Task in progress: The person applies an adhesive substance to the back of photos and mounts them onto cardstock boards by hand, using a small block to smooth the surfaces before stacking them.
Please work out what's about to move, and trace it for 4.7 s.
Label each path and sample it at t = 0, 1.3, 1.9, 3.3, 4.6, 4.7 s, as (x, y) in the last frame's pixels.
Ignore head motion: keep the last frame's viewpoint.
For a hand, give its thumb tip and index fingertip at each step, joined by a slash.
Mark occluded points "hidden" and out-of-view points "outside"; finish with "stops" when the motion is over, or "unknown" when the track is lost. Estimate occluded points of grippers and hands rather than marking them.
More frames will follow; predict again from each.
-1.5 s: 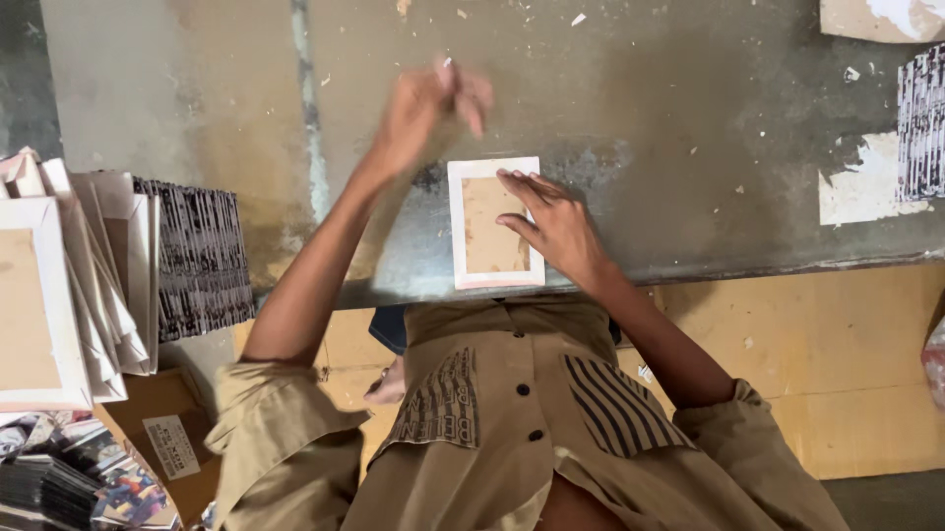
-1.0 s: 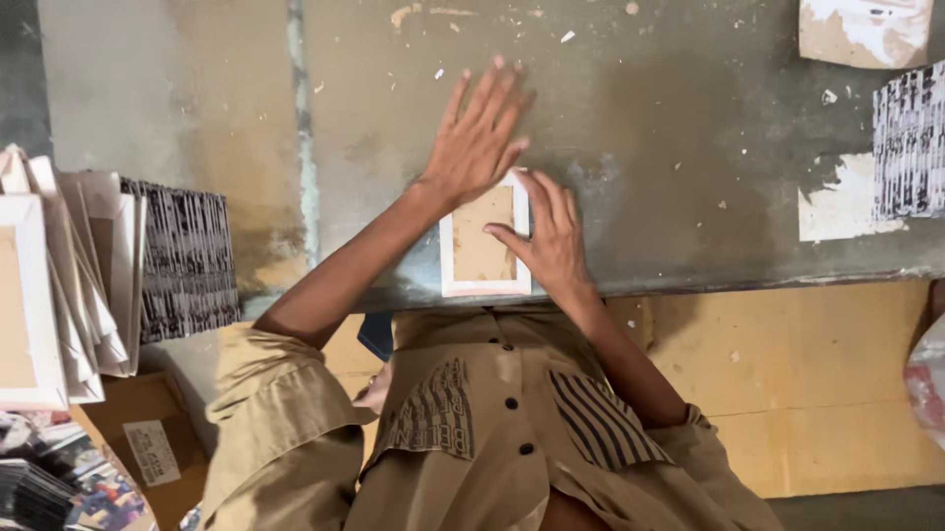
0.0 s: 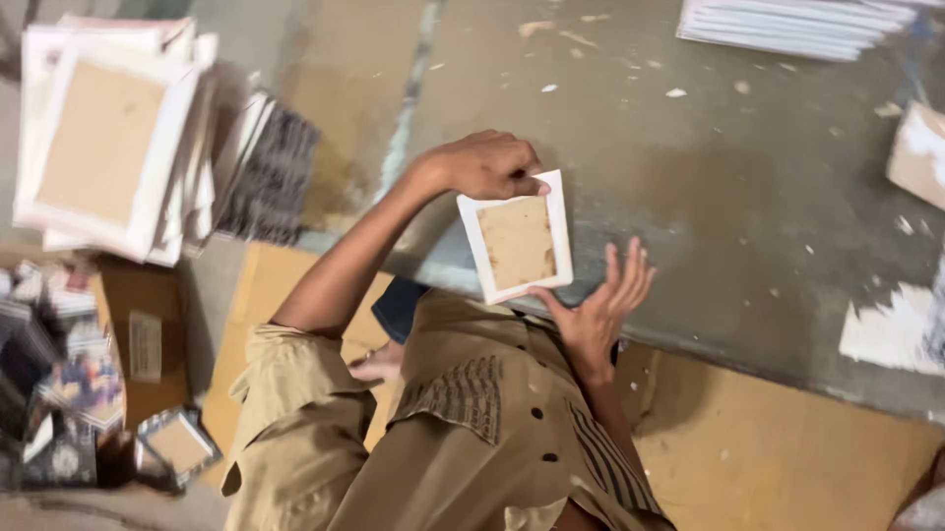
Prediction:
photo-wrapped cardboard board: (517, 239) (250, 114) stops
photo-wrapped cardboard board: hidden outside outside outside (664, 279) (662, 280)
left hand: (547, 192)/(526, 183) (805, 7)/outside outside outside (609, 255)/(649, 226) (617, 252)/(654, 234)
right hand: (534, 286)/(619, 244) (647, 288)/(709, 281) (646, 290)/(682, 278) (640, 291)/(668, 278) (673, 266)/(678, 237) (678, 255)/(686, 221)

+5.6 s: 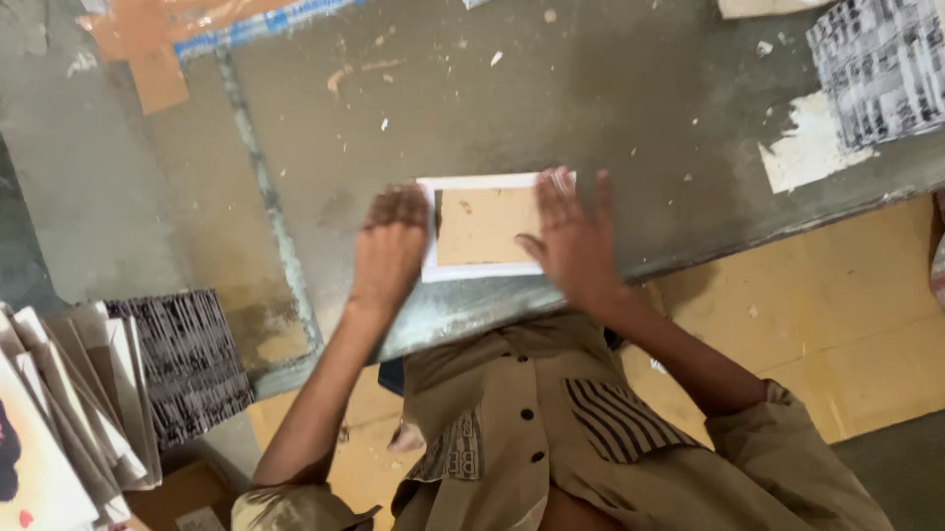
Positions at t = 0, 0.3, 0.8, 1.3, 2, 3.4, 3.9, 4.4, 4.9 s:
photo-wrapped cardboard board: (495, 226) (504, 226) (510, 227) (506, 231) (496, 241) (486, 263) (473, 251) stops
left hand: (411, 225)/(407, 191) (437, 213)/(430, 173) (481, 217)/(467, 212) (475, 256)/(465, 202) (464, 231)/(477, 194) (463, 235)/(452, 247) (429, 199)/(452, 198) (427, 201)/(449, 199) (417, 181)/(435, 188)
right hand: (522, 236)/(551, 176) (509, 233)/(548, 166) (503, 270)/(604, 192) (534, 248)/(571, 204) (520, 224)/(499, 190) (522, 266)/(578, 188) (563, 179)/(545, 186) (529, 172)/(507, 185) (511, 170)/(497, 181)

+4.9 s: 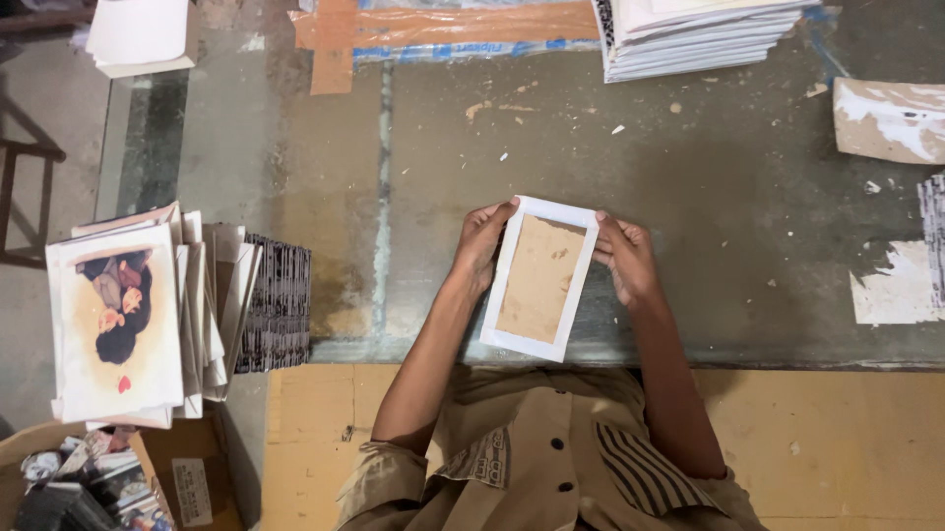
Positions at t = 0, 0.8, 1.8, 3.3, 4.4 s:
photo-wrapped cardboard board: (540, 279) (545, 280) (542, 309) (545, 298) (545, 310)
left hand: (516, 201)/(529, 212) (514, 212)/(522, 215) (533, 271)/(543, 246) (593, 212)/(597, 158) (638, 231)/(654, 179)
right hand: (601, 214)/(583, 221) (587, 233)/(584, 224) (543, 294)/(557, 239) (526, 319)/(595, 245) (529, 319)/(603, 253)

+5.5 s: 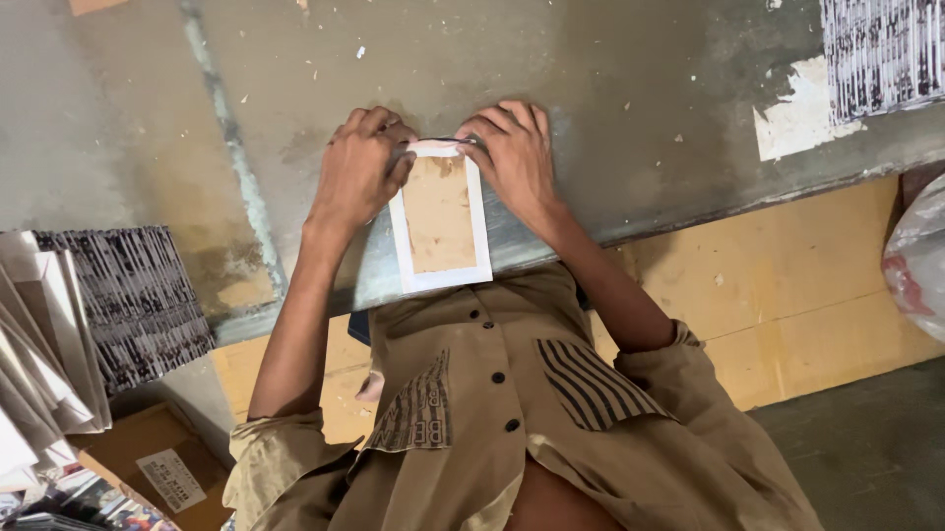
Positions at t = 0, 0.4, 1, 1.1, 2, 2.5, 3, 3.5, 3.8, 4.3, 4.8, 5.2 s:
photo-wrapped cardboard board: (440, 215) (444, 218) (460, 217) (464, 216) (461, 233) (461, 233) (463, 244) (451, 212) (495, 190) (595, 123) (520, 144) (497, 199)
left hand: (409, 162)/(410, 141) (450, 171)/(441, 131) (447, 135)/(448, 138) (435, 142)/(442, 131) (421, 178)/(429, 171) (419, 182)/(427, 172) (411, 181)/(424, 171) (376, 172)/(412, 166) (435, 213)/(447, 198) (494, 219)/(500, 184) (452, 203)/(446, 180) (384, 227)/(375, 182)
right hand: (458, 151)/(464, 136) (465, 134)/(472, 130) (478, 148)/(469, 153) (490, 129)/(479, 152) (480, 168)/(471, 160) (484, 165)/(475, 162) (475, 163)/(460, 175) (475, 188)/(465, 174) (543, 162)/(536, 150) (647, 164)/(648, 139) (614, 154)/(607, 153) (564, 159)/(558, 160)

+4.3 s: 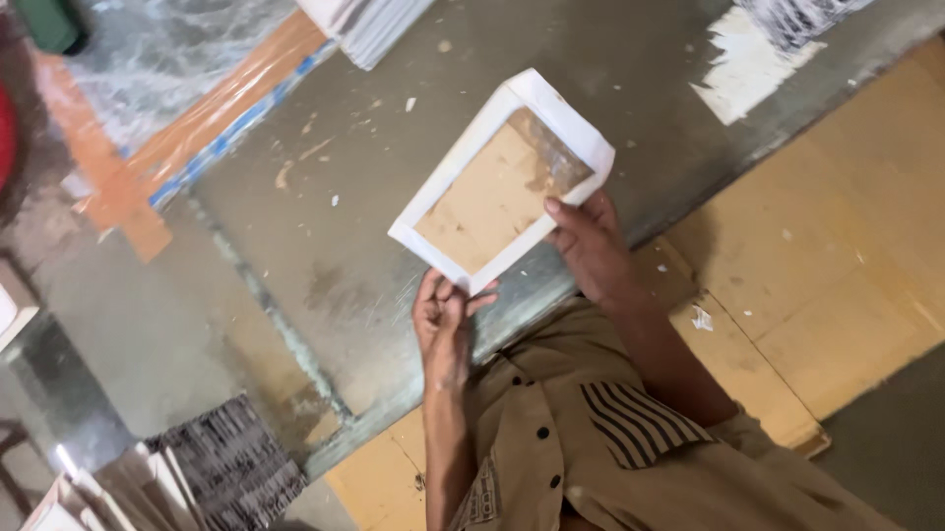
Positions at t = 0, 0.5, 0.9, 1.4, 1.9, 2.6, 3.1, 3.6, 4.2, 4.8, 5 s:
photo-wrapped cardboard board: (502, 187) (447, 228) (449, 278) (433, 299) (439, 311) (429, 303) (425, 306) (418, 299) stops
left hand: (449, 298)/(450, 263) (411, 296)/(403, 277) (355, 343)/(344, 302) (389, 273)/(385, 257) (391, 282)/(387, 268) (381, 286)/(374, 276) (380, 287)/(373, 278) (372, 283)/(368, 273) (368, 283)/(364, 272) (361, 279)/(354, 266) (362, 274)/(358, 263)
right hand: (560, 203)/(553, 181) (532, 204)/(527, 204) (491, 225)/(489, 226) (416, 248)/(409, 245) (429, 253)/(419, 243) (421, 268)/(409, 244) (416, 266)/(398, 250) (421, 261)/(391, 252) (416, 270)/(395, 237) (413, 262)/(393, 236) (408, 263)/(390, 237)

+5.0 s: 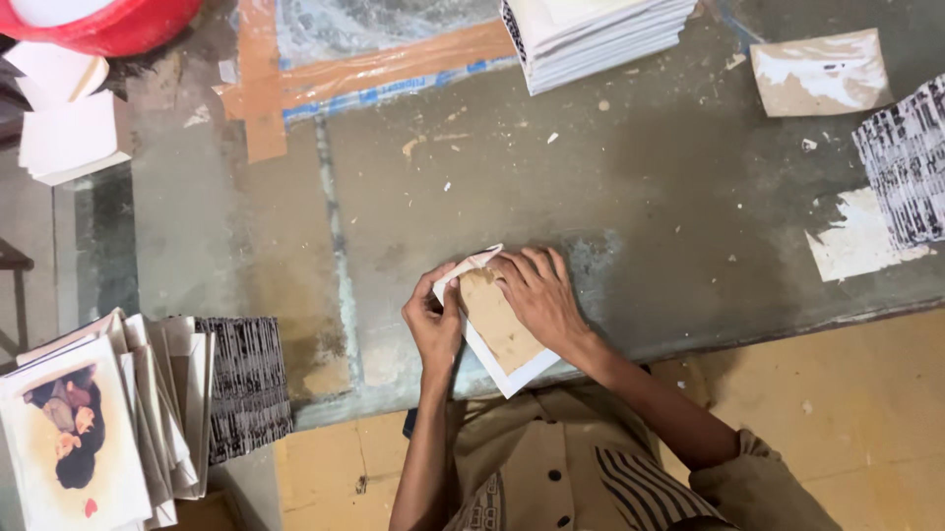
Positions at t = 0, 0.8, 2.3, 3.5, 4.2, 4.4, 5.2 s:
photo-wrapped cardboard board: (501, 319) (714, 75) outside hidden hidden hidden hidden
photo-wrapped cardboard board: (591, 12) (591, 12) outside (582, 217) (411, 247) (412, 202) (540, 299)
photo-wrapped cardboard board: hidden hidden hidden (576, 255) (667, 110) (654, 80) outside
left hand: (453, 277)/(452, 267) (415, 301)/(439, 287) outside (562, 225)/(563, 215) (312, 286)/(338, 283) (296, 272)/(313, 239) (513, 305)/(532, 282)
right hand: (498, 285)/(495, 256) (919, 106)/(877, 106) (637, 317)/(655, 297) (622, 213)/(622, 205) (798, 83)/(770, 87) outside (555, 283)/(545, 247)

